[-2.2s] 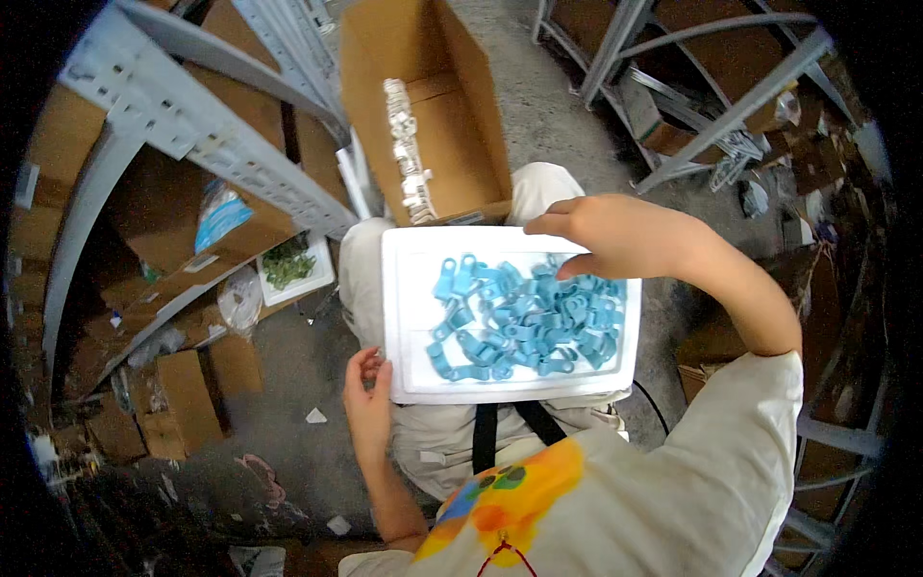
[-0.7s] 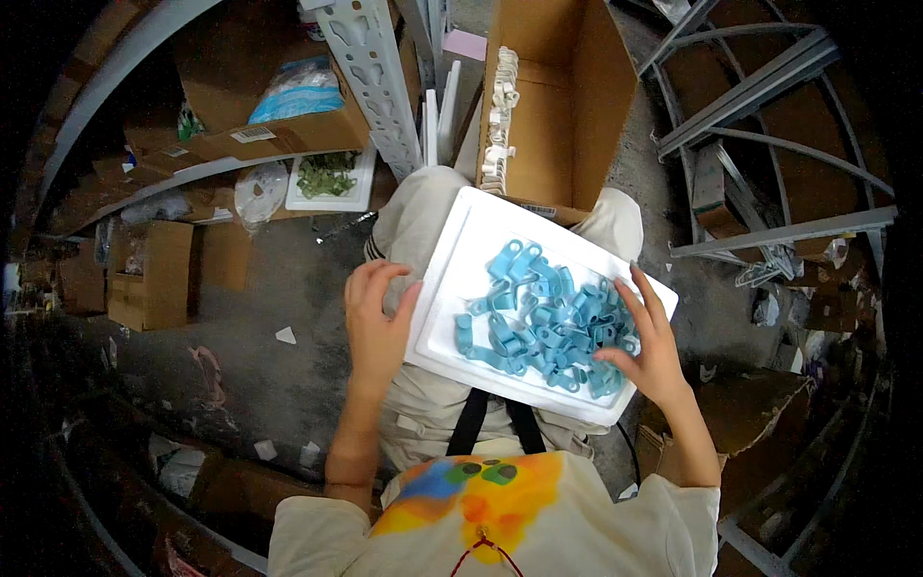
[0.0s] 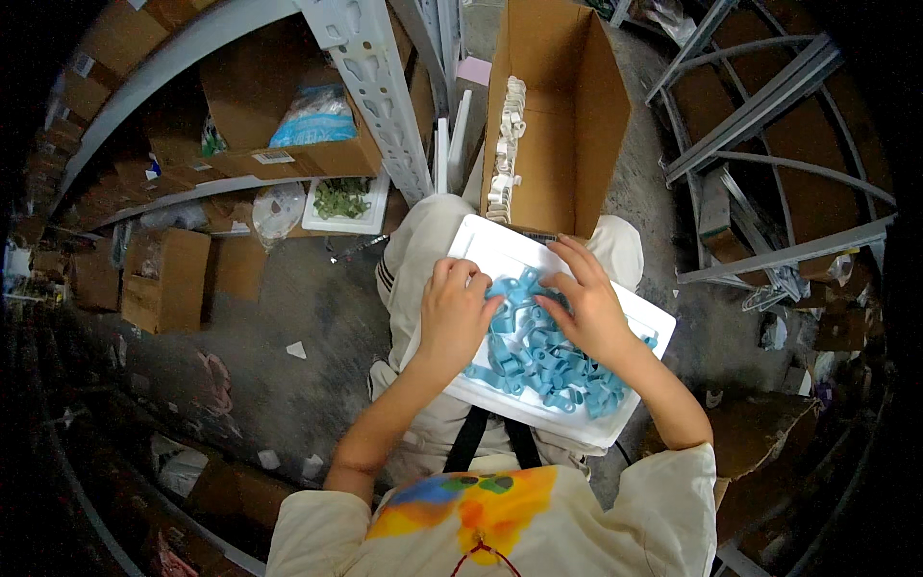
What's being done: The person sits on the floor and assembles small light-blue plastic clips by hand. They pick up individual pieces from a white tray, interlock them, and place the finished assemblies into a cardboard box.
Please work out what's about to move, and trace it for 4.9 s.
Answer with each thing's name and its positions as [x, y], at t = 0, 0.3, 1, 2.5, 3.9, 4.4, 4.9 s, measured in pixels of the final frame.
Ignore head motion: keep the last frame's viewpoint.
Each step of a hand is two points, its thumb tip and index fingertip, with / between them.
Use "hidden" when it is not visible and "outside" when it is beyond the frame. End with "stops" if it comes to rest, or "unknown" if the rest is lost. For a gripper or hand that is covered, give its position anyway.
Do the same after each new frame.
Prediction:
light-blue plastic clip: [499, 288] [501, 278] [560, 278] [532, 290] [545, 300] [547, 307] hidden
light-blue plastic clip: [545, 290] [553, 280] [595, 257] [556, 287] [566, 286] [569, 293] [562, 297]
left hand: [499, 303]/[489, 287] [496, 297]/[486, 278] [548, 290]/[542, 269] [537, 300]/[534, 279] [545, 314]/[538, 273] [547, 315]/[550, 295] [545, 320]/[546, 292]
right hand: [546, 301]/[554, 287] [556, 291]/[563, 282] [597, 254]/[594, 232] [555, 300]/[557, 279] [590, 288]/[579, 281] [565, 298]/[562, 292] [555, 307]/[561, 295]

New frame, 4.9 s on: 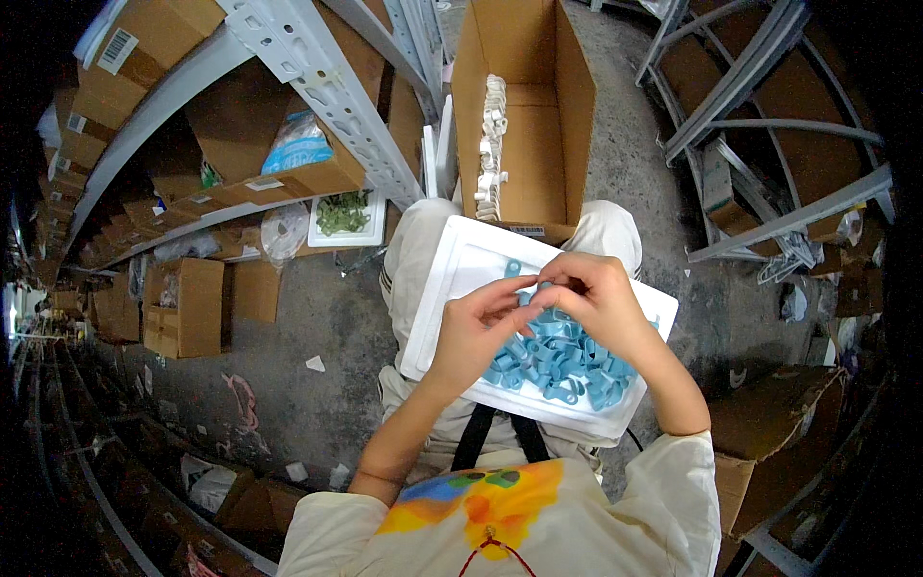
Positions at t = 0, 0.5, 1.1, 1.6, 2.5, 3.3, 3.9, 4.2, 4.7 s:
light-blue plastic clip: hidden hidden [498, 288] [486, 289] hidden [446, 292] [467, 300] [469, 294] [468, 292]
light-blue plastic clip: [545, 287] [532, 292] [515, 299] [503, 297] hidden [461, 294] [479, 293] stops
light-blue plastic clip: hidden hidden hidden hidden hidden [509, 280] [507, 288] [501, 291] [493, 296]
left hand: [532, 312]/[532, 283] [526, 308]/[521, 277] [494, 289]/[498, 272] [496, 287]/[507, 271] unknown
right hand: [537, 297]/[545, 285] [520, 292]/[523, 287] [530, 321]/[532, 300] [527, 320]/[527, 302] [502, 321]/[496, 310] [530, 282]/[517, 275] [507, 304]/[512, 277] [500, 312]/[512, 281] [513, 316]/[492, 280]

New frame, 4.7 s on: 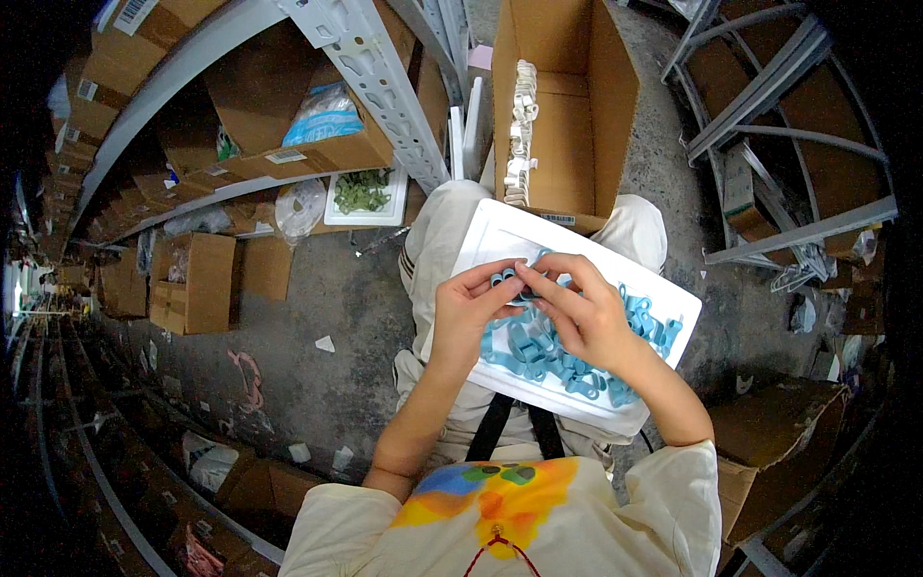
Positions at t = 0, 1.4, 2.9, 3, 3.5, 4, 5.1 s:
light-blue plastic clip: [498, 280] [457, 268] [481, 280] [482, 283] [492, 290] [495, 286] [502, 278]
light-blue plastic clip: [509, 276] [468, 268] [493, 277] [494, 280] [505, 287] [508, 283] [517, 275]
light-blue plastic clip: [525, 286] [483, 268] [506, 279] [507, 281] [517, 290] [517, 295] [530, 281]
light-blue plastic clip: hidden hidden [522, 280] [525, 281] [530, 293] [529, 300] [543, 282]
left hand: [515, 280]/[515, 261] [470, 260]/[473, 245] [501, 281]/[503, 265] [502, 284]/[504, 267] [514, 295]/[516, 276] [511, 285]/[517, 271] [514, 273]/[527, 260]
right hand: [545, 307]/[528, 268] [529, 328]/[516, 307] [552, 306]/[539, 280] [549, 309]/[538, 284] [539, 314]/[528, 276] [539, 299]/[541, 276] [546, 312]/[554, 297]

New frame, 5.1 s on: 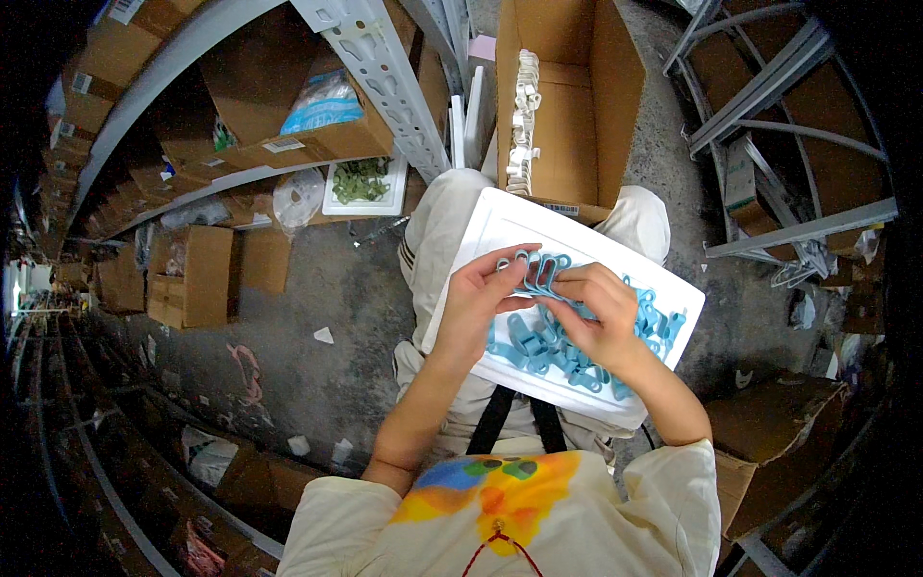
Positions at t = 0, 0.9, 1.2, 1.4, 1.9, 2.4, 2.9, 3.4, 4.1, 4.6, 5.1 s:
light-blue plastic clip: [505, 268] [508, 266] [506, 260] [505, 265] [516, 260] [526, 256] [538, 173] [560, 69] [550, 71] stops
left hand: [517, 263]/[530, 250] [535, 295]/[535, 280] [531, 290]/[534, 280] [526, 300]/[528, 288] [535, 320]/[536, 306] [538, 280]/[541, 258] [526, 181]/[533, 180] [446, 195]/[477, 193] [430, 264]/[436, 250] stops
right hand: [549, 303]/[558, 288] [542, 308]/[551, 292] [538, 316]/[549, 292] [547, 323]/[552, 287] [556, 321]/[526, 284] [559, 284]/[539, 243] [559, 189]/[548, 146] [573, 70]/[571, 56] [560, 66]/[556, 64] [560, 74]/[548, 63] [557, 79]/[556, 60]

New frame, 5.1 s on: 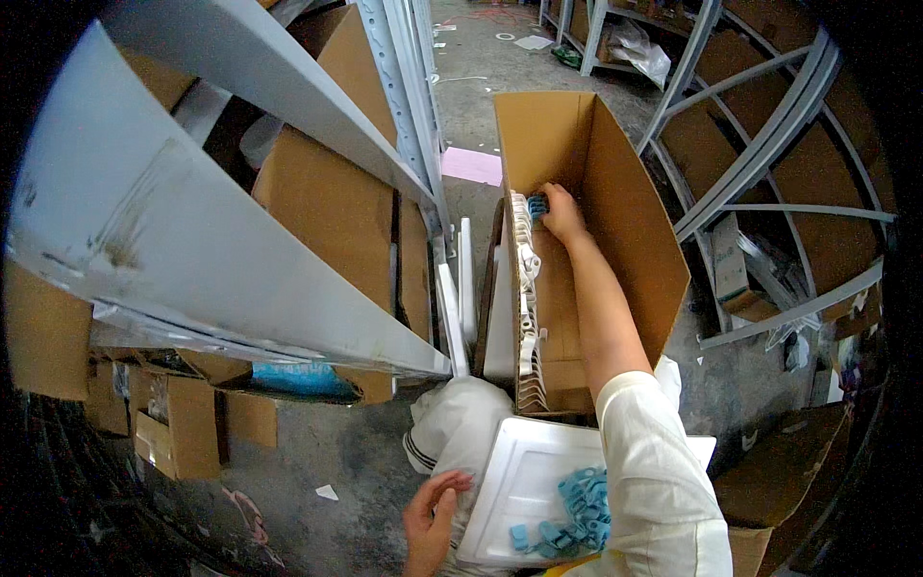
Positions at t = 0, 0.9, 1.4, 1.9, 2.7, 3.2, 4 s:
left hand: [451, 490]/[458, 473] [453, 491]/[458, 476] [454, 494]/[460, 477] [454, 494]/[458, 477] [457, 493]/[459, 477] [463, 500]/[464, 485] [451, 509]/[448, 491]
right hand: [545, 214]/[541, 190] [544, 216]/[544, 197] [543, 217]/[538, 196] [543, 218]/[542, 193] [540, 220]/[543, 194] [553, 209]/[562, 182] [652, 245]/[677, 182]

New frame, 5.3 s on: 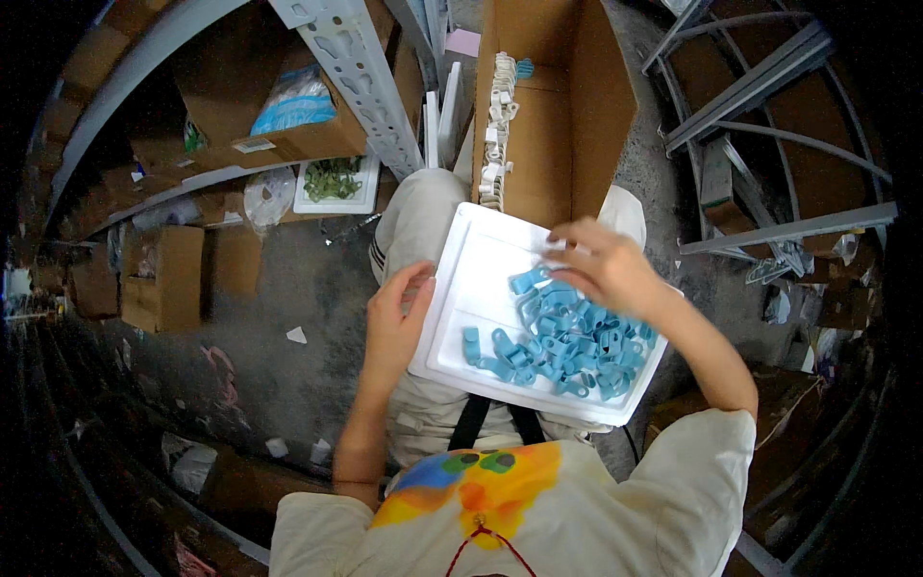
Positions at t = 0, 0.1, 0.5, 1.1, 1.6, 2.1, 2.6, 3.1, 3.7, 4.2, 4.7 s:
light-blue plastic clip: [528, 278] [528, 278] [524, 274] [522, 265] [490, 264] [495, 273] [500, 266] [495, 265] [501, 272] [510, 278] [487, 270]
light-blue plastic clip: hidden hidden hidden hidden hidden [552, 250] [524, 273] [523, 256] [524, 274] [526, 283] [504, 279]
left hand: [428, 283]/[425, 266] [429, 280]/[423, 261] [494, 282]/[488, 252] [524, 276]/[522, 253] [489, 259]/[493, 247] [492, 266]/[500, 257] [506, 278]/[504, 256] [510, 279]/[504, 247] [512, 284]/[508, 254] [519, 287]/[521, 267] [491, 268]/[502, 257]
right hand: [565, 269]/[556, 248] [566, 284]/[553, 268] [559, 283]/[549, 264] [556, 289]/[554, 262] [535, 306]/[535, 288] [560, 247]/[547, 246] [540, 261]/[528, 273] [547, 255]/[541, 262] [529, 282]/[522, 260] [524, 303]/[538, 282] [530, 305]/[521, 289]

